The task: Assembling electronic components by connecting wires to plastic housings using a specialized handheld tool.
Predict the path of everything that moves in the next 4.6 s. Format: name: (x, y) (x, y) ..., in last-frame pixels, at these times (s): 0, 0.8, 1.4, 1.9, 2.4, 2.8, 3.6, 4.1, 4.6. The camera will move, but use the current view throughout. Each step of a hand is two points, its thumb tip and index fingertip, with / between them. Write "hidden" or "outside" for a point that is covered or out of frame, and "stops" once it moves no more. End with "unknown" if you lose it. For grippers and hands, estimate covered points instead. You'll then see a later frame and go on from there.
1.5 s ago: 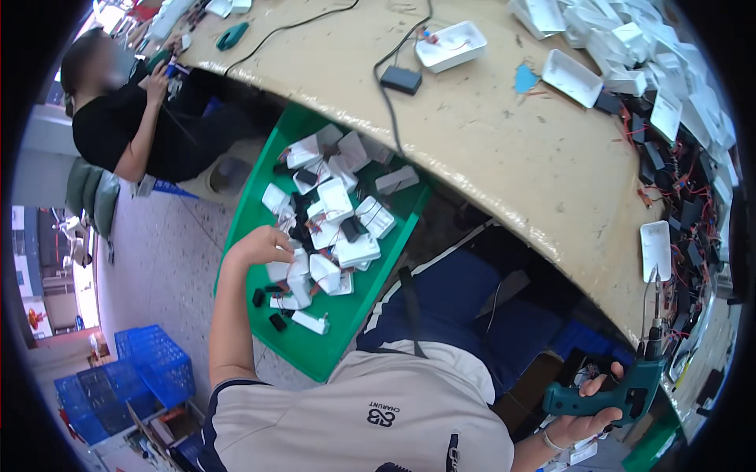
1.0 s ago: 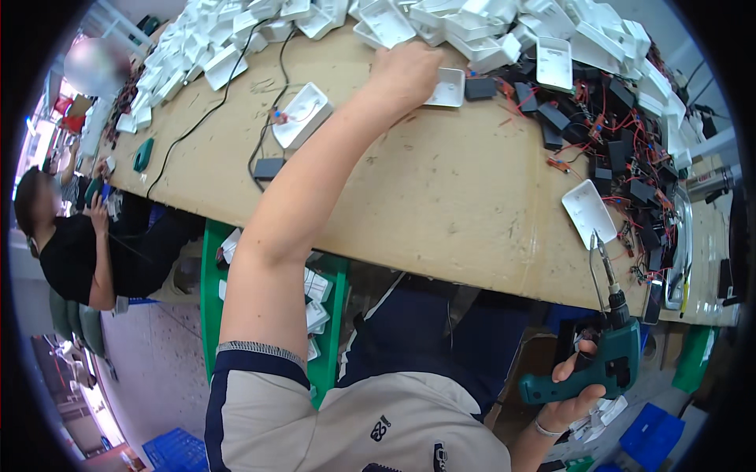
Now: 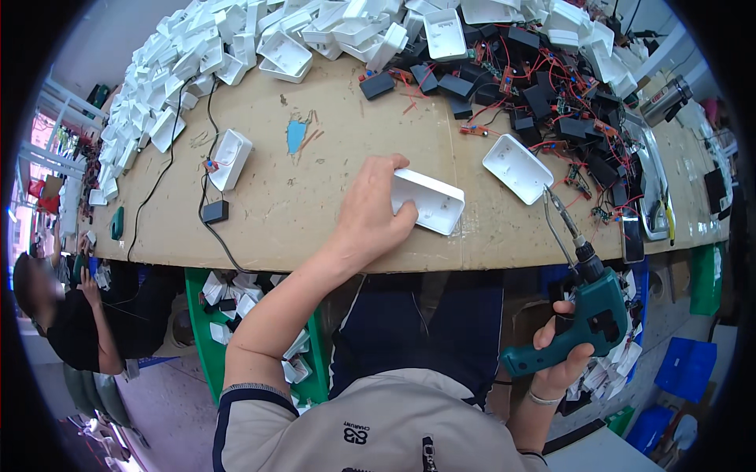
teal soldering gun: (593, 316) (592, 306) (594, 310) (551, 266) (513, 237) (511, 238) (518, 232) (537, 250) (564, 337)
white plastic housing: (425, 201) (430, 208) (430, 208) (430, 208) (430, 208) (430, 208) (430, 208) (443, 215) (451, 214)
black module with circuit board and red wires: (377, 85) (412, 63) (328, 62) (393, 199) (407, 279) (441, 258) (459, 260) (449, 231) (450, 215)
left hand: (402, 200)/(401, 164) (404, 79)/(404, 73) (266, 11)/outside (388, 209)/(399, 200) (391, 281)/(393, 274) (430, 269)/(428, 265) (439, 261)/(449, 256) (438, 234)/(440, 229) (440, 220)/(437, 213)
right hand: (590, 353)/(582, 293) (590, 341)/(582, 287) (598, 346)/(568, 293) (567, 301)/(532, 242) (541, 264)/(502, 211) (541, 262)/(496, 210) (550, 255)/(501, 209) (564, 281)/(518, 227) (556, 376)/(548, 313)

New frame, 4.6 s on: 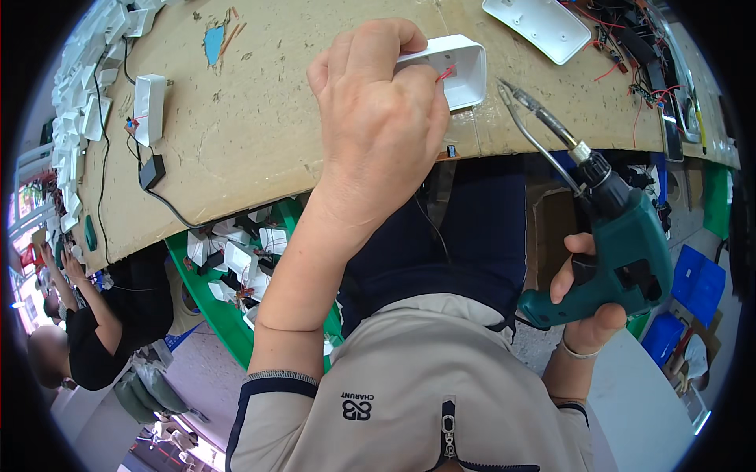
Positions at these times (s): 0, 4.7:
teal soldering gun: (626, 257) (644, 230)
right hand: (621, 318)/(598, 217) (642, 305)/(612, 188)

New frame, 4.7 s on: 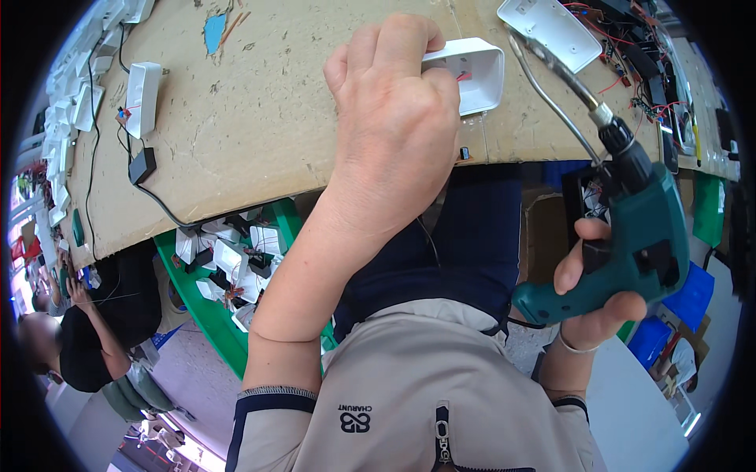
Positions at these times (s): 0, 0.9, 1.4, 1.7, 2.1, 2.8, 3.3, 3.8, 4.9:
teal soldering gun: (644, 242) (588, 116) (583, 111) (607, 128) (645, 242) (614, 232) (612, 227) (611, 226) (608, 234)
black module with circuit board and red wires: (463, 78) (503, 104) (492, 106) (484, 97) (465, 79) stops
left hand: (442, 91)/(440, 87) (462, 118)/(477, 97) (453, 124)/(471, 105) (446, 111)/(458, 103) (446, 94)/(447, 90) (444, 86)/(443, 84) (444, 85)/(442, 90) (445, 80)/(451, 74) (445, 80)/(451, 74)
right hand: (641, 313)/(614, 200) (645, 163)/(549, 77) (637, 150)/(543, 76) (651, 183)/(570, 93) (649, 309)/(621, 199) (595, 299)/(588, 203) (588, 299)/(585, 200) (587, 299)/(580, 209) (575, 305)/(590, 201)

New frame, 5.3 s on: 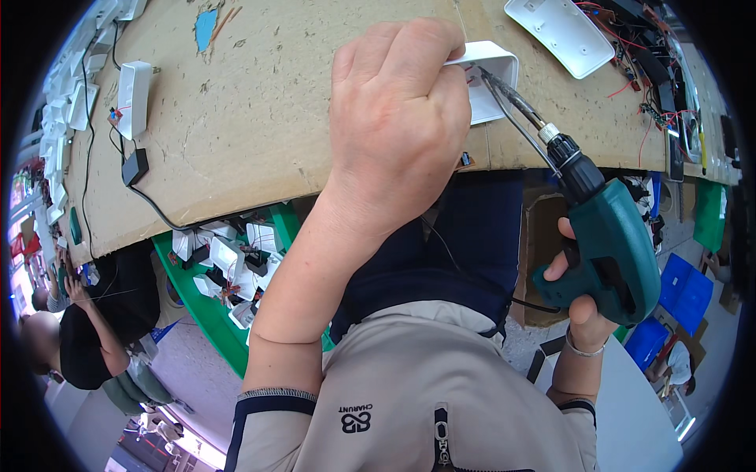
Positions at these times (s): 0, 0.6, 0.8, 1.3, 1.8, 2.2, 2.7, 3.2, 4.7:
teal soldering gun: (611, 248) (642, 282) (671, 290) (662, 260) (655, 248) (661, 242) (662, 229) (662, 251) (660, 229)
white plastic housing: (481, 81) (482, 87) (531, 143) (207, 309) (209, 272) hidden hidden hidden hidden
black module with circuit board and red wires: (471, 79) (460, 170) hidden hidden hidden hidden hidden hidden hidden
white plastic housing: hidden hidden hidden hidden hidden hidden outside (474, 108) (474, 108)
left hand: (444, 78)/(451, 72) (443, 92)/(447, 82) (472, 153)/(462, 157) (211, 327)/(202, 318) (206, 296)/(205, 290) outside unknown
right hand: (572, 320)/(595, 212) (619, 366)/(613, 242) (656, 357)/(646, 248) (667, 318)/(636, 210) (651, 308)/(626, 209) (659, 298)/(640, 204) (663, 284)/(640, 194) (657, 309)/(646, 224) (659, 299)/(642, 199)

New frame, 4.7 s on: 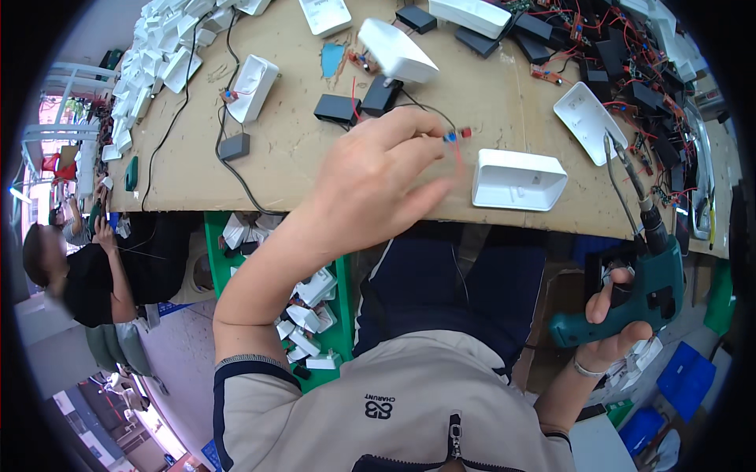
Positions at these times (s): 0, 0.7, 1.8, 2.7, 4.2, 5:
teal soldering gun: (650, 283) (633, 252) (623, 264) (608, 345) (586, 323) (586, 319)
white plastic housing: (519, 181) (519, 181) (519, 181) (519, 181) (542, 182) (539, 181)
black module with circuit board and red wires: (382, 96) (388, 97) (505, 213) (531, 194) (539, 181) (536, 177)
white plastic housing: (398, 50) (388, 66) stops
left hand: (423, 158)/(429, 140) (442, 167)/(452, 158) (490, 217)/(504, 202) (506, 195)/(516, 190) (547, 171)/(541, 176) (540, 167)/(538, 169)
right hand: (645, 338)/(638, 261) (641, 298)/(616, 212) (638, 305)/(615, 221) (590, 394)/(595, 319) (553, 366)/(573, 303) (550, 362)/(569, 305)

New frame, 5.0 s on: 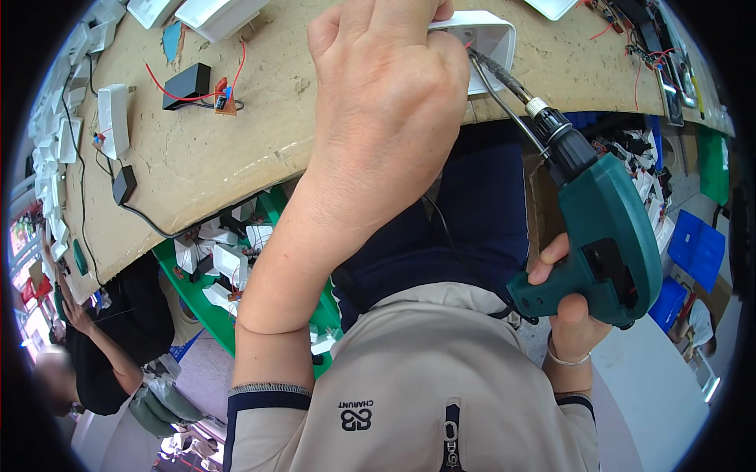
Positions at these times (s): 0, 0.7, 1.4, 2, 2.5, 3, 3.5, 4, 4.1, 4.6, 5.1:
teal soldering gun: (606, 238) (610, 239) (606, 242) (607, 244) (622, 269) (656, 209) (620, 131) (621, 122) (652, 144) (634, 264) (626, 250)
white plastic housing: (475, 50) (485, 53) (472, 47) (478, 51) (492, 52) (475, 49) (467, 41) (467, 41) (462, 50) (476, 52) (477, 51)
black module with circuit board and red wires: (468, 46) hidden hidden hidden (486, 51) (470, 67) (514, 106) (477, 66) (478, 139) (475, 131) (474, 127)
left hand: (468, 30)/(466, 32) (479, 34)/(478, 32) (444, 36)/(444, 36) (469, 30)/(469, 34) (469, 44)/(474, 46) (470, 87)/(480, 69) (477, 107)/(505, 86) (470, 118)/(487, 108) (463, 100)/(477, 87) (452, 52)/(455, 39) (451, 58)/(456, 35)
right hand: (572, 318)/(573, 216) (580, 321)/(584, 210) (577, 320)/(581, 207) (577, 324)/(581, 210) (590, 342)/(593, 224) (675, 294)/(628, 155) (670, 210)/(556, 83) (672, 202)/(570, 84) (681, 230)/(599, 104) (617, 343)/(611, 221) (608, 315)/(597, 208)

